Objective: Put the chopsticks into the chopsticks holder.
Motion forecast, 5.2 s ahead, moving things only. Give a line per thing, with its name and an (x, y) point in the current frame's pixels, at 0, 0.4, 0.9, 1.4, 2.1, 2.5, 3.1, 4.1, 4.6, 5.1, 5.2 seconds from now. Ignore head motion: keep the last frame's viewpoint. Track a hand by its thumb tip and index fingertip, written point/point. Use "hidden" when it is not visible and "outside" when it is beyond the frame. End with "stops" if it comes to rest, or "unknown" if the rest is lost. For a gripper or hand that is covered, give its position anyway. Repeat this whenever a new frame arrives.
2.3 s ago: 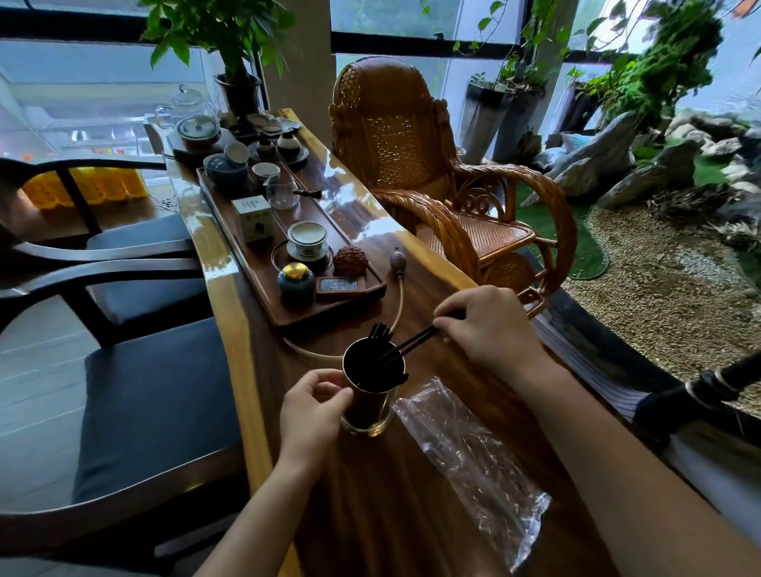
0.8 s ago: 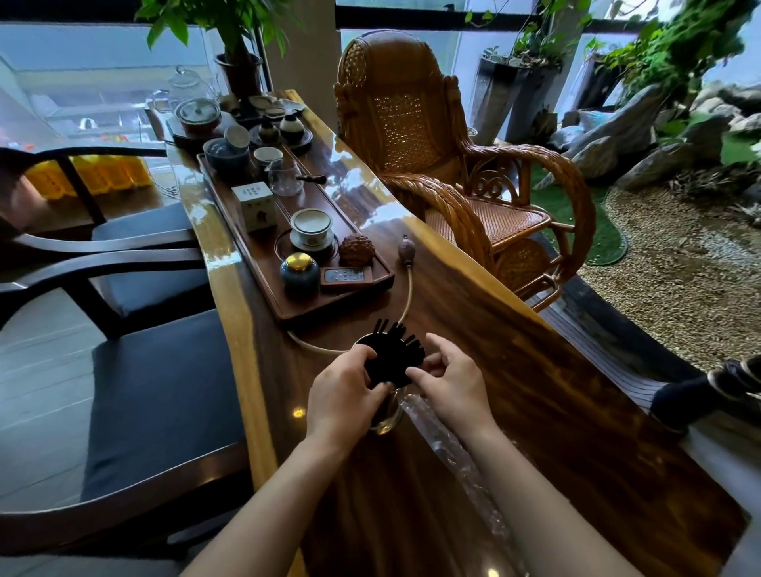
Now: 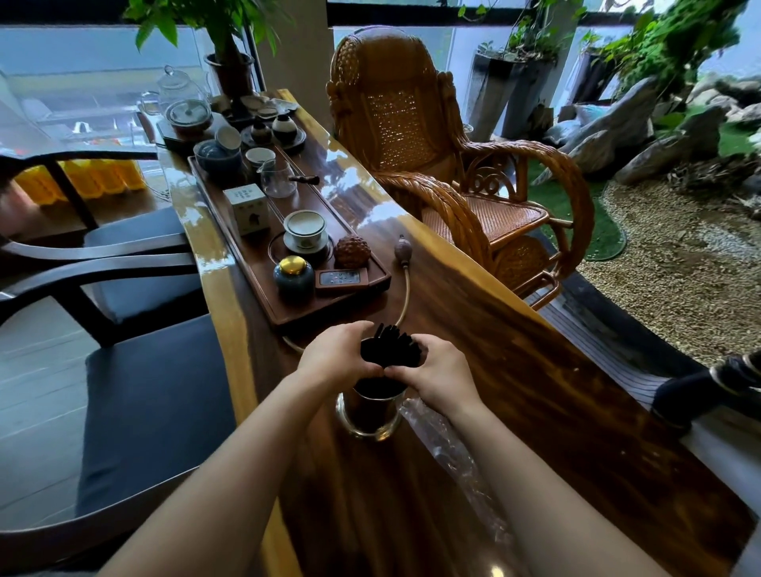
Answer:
bundle of black chopsticks: (388, 352) (391, 349) (373, 343) (374, 349) stops
left hand: (384, 369)/(374, 320) (393, 366)/(392, 341) (367, 357)/(349, 321) (371, 376)/(343, 338) (367, 375)/(340, 335) (368, 375)/(340, 338) (365, 368)/(337, 335) (358, 352)/(348, 347) (353, 355)/(347, 357) (351, 332)/(349, 345) (351, 334)/(351, 344)
right hand: (385, 370)/(396, 348) (385, 368)/(383, 345) (373, 357)/(379, 337) (386, 363)/(403, 334) (391, 333)/(394, 329) (402, 349)/(406, 339) (380, 353)/(401, 326) (429, 403)/(438, 374) (423, 407)/(430, 379) (431, 411)/(435, 393) (430, 414)/(432, 398)

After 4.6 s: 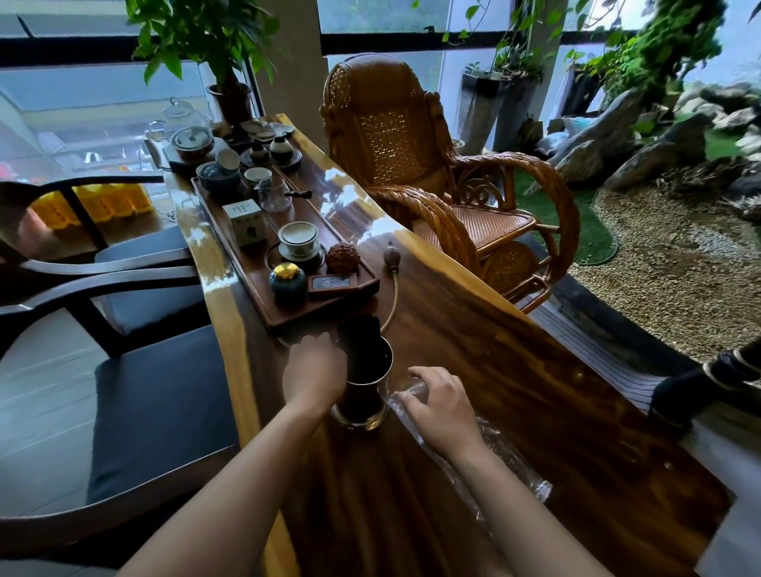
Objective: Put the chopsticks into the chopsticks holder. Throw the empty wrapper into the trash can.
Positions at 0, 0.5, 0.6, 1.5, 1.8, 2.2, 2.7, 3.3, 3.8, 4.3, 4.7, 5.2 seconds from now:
clear plastic wrapper: (487, 450) (487, 450) (487, 450) (487, 450) (464, 459) (460, 503) (483, 511) (516, 562) (496, 536) (416, 549) outside outside
left hand: (338, 346)/(333, 349) (335, 324)/(334, 337) (336, 327)/(337, 336) (343, 403)/(334, 381) (392, 455)/(374, 433) (431, 476)/(420, 473) (427, 487)/(435, 463) (452, 481)/(456, 488) (456, 504)/(421, 460) outside/(365, 543) outside outside
right hand: (403, 391)/(410, 367) (411, 395)/(415, 379) (409, 398)/(413, 384) (446, 397)/(452, 376) (469, 421)/(481, 400) (469, 470)/(476, 469) (512, 480)/(508, 466) (531, 470)/(521, 467) (504, 485)/(508, 440) (438, 545)/(442, 517) (368, 567)/(365, 556) (262, 562)/(260, 507)

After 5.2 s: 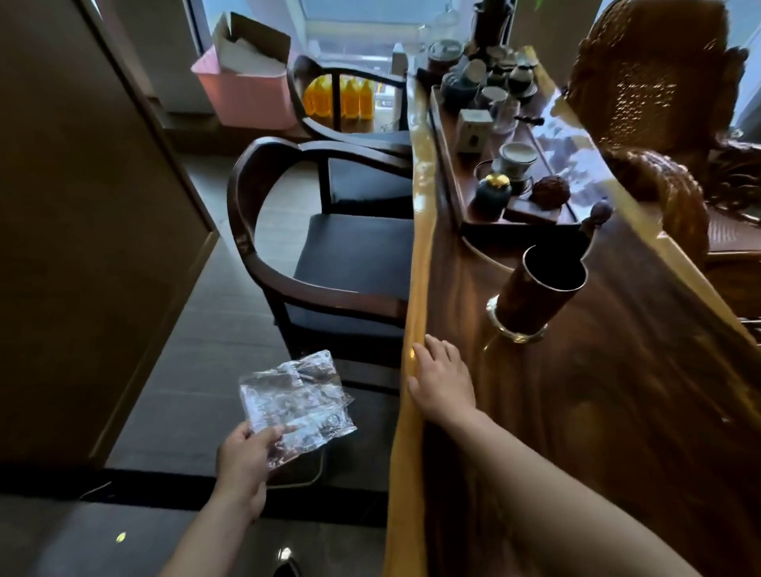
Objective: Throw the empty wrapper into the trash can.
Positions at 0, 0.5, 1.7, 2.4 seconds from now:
clear plastic wrapper: (297, 407) (263, 416) (271, 431) (299, 431)
left hand: (280, 432)/(278, 425) (246, 437)/(242, 428) (261, 442)/(260, 439) (271, 432)/(254, 424)

